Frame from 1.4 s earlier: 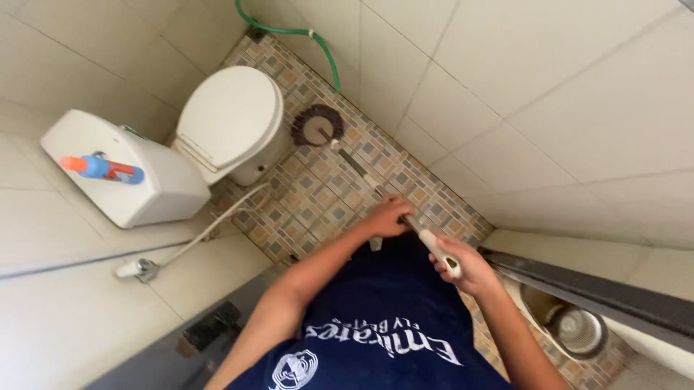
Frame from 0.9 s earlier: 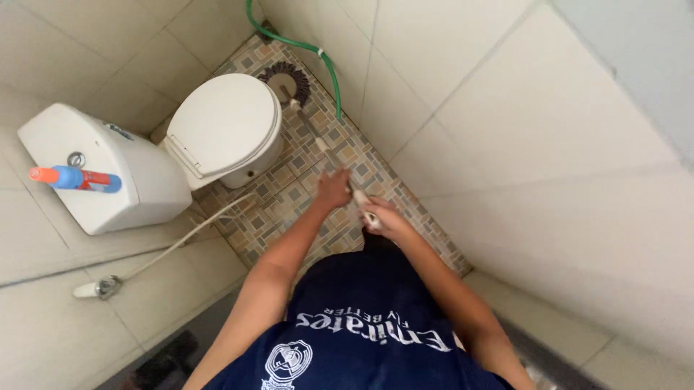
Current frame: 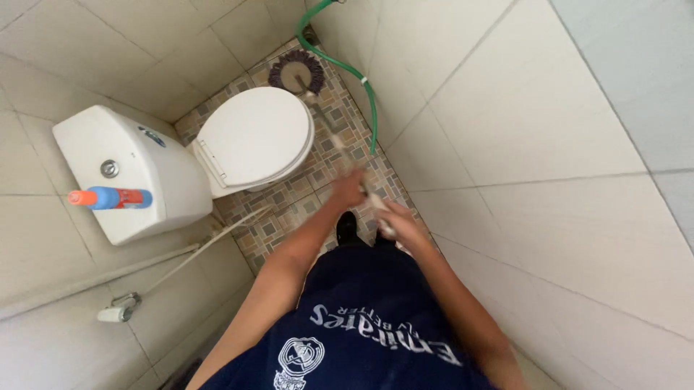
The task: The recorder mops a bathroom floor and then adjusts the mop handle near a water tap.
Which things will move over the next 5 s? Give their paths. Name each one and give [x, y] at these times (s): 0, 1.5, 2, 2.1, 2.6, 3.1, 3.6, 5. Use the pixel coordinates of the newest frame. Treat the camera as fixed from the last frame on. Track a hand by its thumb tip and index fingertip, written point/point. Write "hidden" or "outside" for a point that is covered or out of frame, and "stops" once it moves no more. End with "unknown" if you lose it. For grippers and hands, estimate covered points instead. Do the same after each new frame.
spin mop with metal pole and round purple head: [337, 142] [386, 196] [419, 244] [421, 253] [363, 231] [369, 263] [368, 274] [403, 346]
left hand: [370, 196]/[367, 169] [419, 238]/[416, 224] [457, 291]/[455, 280] [460, 299]/[463, 288] [385, 287]/[391, 262] [400, 316]/[405, 305] [403, 343]/[407, 331] [433, 384]/[436, 374]
right hand: [376, 213]/[374, 204] [418, 249]/[411, 244] [482, 302]/[470, 299] [480, 313]/[468, 308] [386, 274]/[380, 274] [395, 314]/[389, 304] [401, 328]/[394, 326] outside/[423, 385]

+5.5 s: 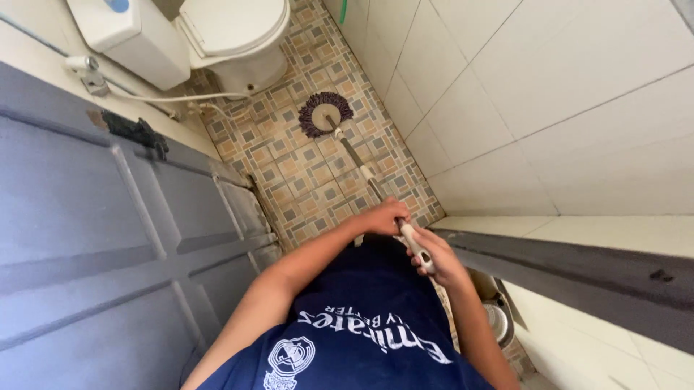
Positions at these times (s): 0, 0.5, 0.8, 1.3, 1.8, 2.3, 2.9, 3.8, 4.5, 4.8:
spin mop with metal pole and round purple head: [367, 173] [321, 163] [371, 232] [360, 259] [370, 293] [331, 263] [298, 241] [342, 288] [407, 360] [372, 319]
left hand: [403, 231]/[406, 223] [343, 210]/[344, 204] [412, 285]/[412, 278] [389, 294]/[390, 285] [413, 331]/[411, 324] [375, 310]/[369, 299] [324, 265]/[324, 258] [373, 303]/[374, 305] [445, 376]/[446, 373] [407, 353]/[407, 330]
right hand: [418, 232]/[411, 229] [329, 233]/[328, 215] [434, 305]/[427, 283] [395, 328]/[388, 310] [421, 376]/[412, 343] [380, 326]/[376, 311] [318, 306]/[322, 283] [378, 351]/[370, 334] outside [421, 382]/[415, 357]

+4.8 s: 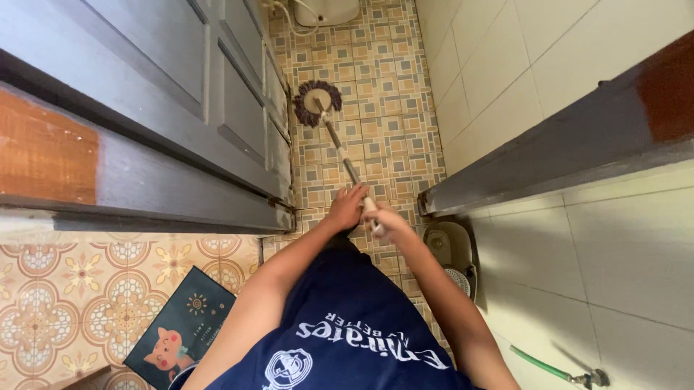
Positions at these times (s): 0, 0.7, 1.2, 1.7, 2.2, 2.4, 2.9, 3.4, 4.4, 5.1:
spin mop with metal pole and round purple head: [342, 154] [365, 136] [364, 106] [369, 107] [393, 88] [407, 107] [389, 33] [395, 29] outside outside
left hand: [360, 208]/[368, 185] [387, 186]/[392, 173] [386, 177]/[390, 157] [383, 170]/[387, 157] [408, 152]/[411, 146] [421, 171]/[428, 166] [380, 98]/[396, 71] [403, 78]/[412, 68] [392, 24]/[405, 12] outside
right hand: [362, 216]/[366, 206] [383, 193]/[386, 178] [384, 161]/[383, 160] [371, 167]/[379, 158] [411, 154]/[405, 155] [439, 173]/[430, 175] [393, 86]/[390, 89] [421, 72]/[414, 77] outside/[401, 4] outside

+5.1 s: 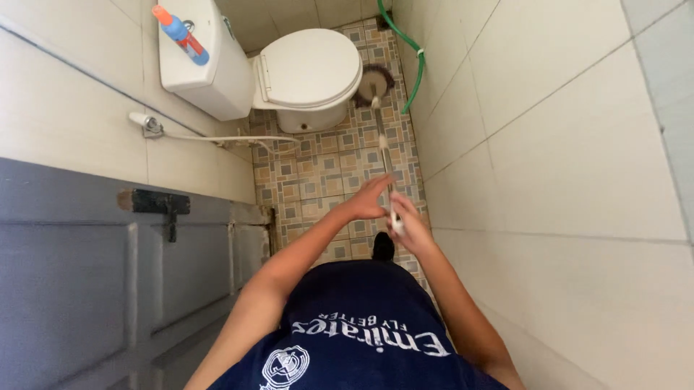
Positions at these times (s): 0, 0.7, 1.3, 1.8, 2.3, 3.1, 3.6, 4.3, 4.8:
spin mop with metal pole and round purple head: [383, 143] [379, 77] [403, 55] [443, 146] [437, 259] outside outside outside outside
left hand: [386, 206]/[395, 175] [390, 139]/[396, 110] [427, 86]/[438, 71] [444, 154]/[468, 142] [419, 270]/[428, 271] outside outside outside outside
right hand: [395, 202]/[391, 194] [393, 120]/[391, 114] [408, 104]/[423, 97] [421, 133]/[438, 134] [462, 268]/[474, 277] outside outside outside outside

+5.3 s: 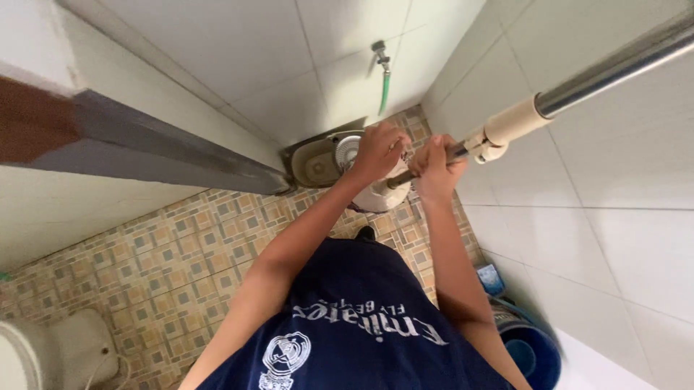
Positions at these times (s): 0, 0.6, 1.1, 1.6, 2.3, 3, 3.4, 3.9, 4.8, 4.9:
spin mop with metal pole and round purple head: [488, 139] [468, 162] [447, 169] [412, 161] [361, 139] [358, 141] [364, 141] [371, 109] [403, 101] [401, 102]
left hand: [404, 147]/[406, 149] [373, 146]/[376, 145] [353, 146]/[353, 147] [350, 134]/[373, 125] [359, 148]/[365, 144] [361, 149]/[364, 144] [367, 153]/[372, 145] [354, 109]/[366, 90] [401, 117]/[403, 93] [396, 113]/[400, 91]
right hand: [438, 138]/[432, 156] [406, 156]/[410, 169] [381, 162]/[388, 173] [369, 155]/[372, 161] [352, 175]/[364, 154] [368, 155]/[386, 138] [377, 101]/[380, 119] [388, 75]/[384, 89] [400, 60]/[416, 78] [402, 53]/[412, 74]

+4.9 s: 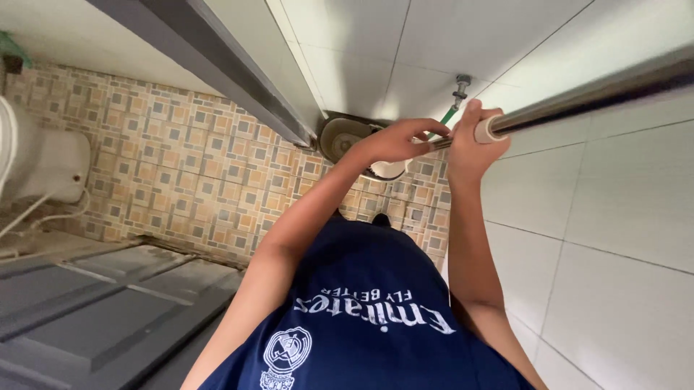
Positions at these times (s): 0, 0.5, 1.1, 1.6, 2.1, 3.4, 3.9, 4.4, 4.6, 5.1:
spin mop with metal pole and round purple head: [441, 144] [448, 146] [433, 139] [429, 102] [431, 101] [411, 123] [450, 62] [409, 115] [434, 90] [411, 120]
left hand: [432, 150]/[449, 132] [419, 133]/[441, 120] [432, 105]/[451, 95] [563, 25]/outside [490, 75]/[494, 54] [440, 111]/[440, 98] [515, 35]/outside [436, 109]/[430, 97] [477, 85]/[464, 64] [434, 127]/[432, 107]
right hand: [469, 102]/[467, 127] [509, 113]/[502, 131] [458, 105]/[457, 128] [424, 85]/[426, 73] [409, 87]/[418, 66] [393, 116]/[401, 102] [409, 76]/[414, 49] [393, 120]/[402, 101] [409, 107]/[416, 77] [391, 125]/[395, 110]

